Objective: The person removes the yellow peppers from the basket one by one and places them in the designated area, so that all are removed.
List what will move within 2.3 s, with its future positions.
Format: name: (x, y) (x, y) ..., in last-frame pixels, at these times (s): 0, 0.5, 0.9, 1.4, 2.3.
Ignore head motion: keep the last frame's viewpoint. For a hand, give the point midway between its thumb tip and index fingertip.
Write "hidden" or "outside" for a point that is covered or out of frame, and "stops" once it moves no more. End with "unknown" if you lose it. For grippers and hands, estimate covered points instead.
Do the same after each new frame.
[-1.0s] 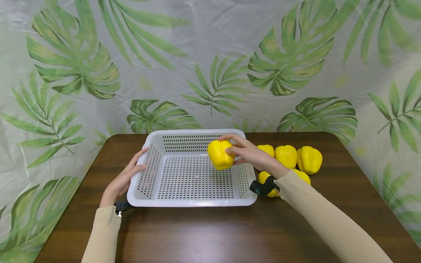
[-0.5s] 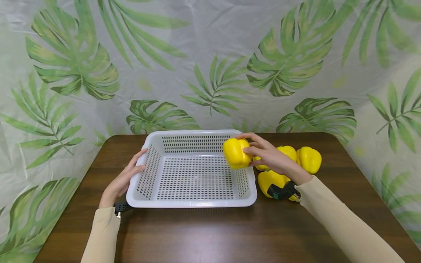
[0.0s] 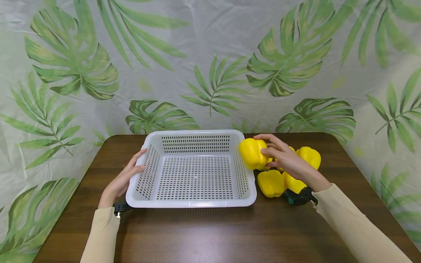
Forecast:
yellow bell pepper: (253, 153) (274, 157) (294, 160) (313, 165) hidden
right hand: (259, 144) (280, 147) (300, 150) (320, 156) unknown

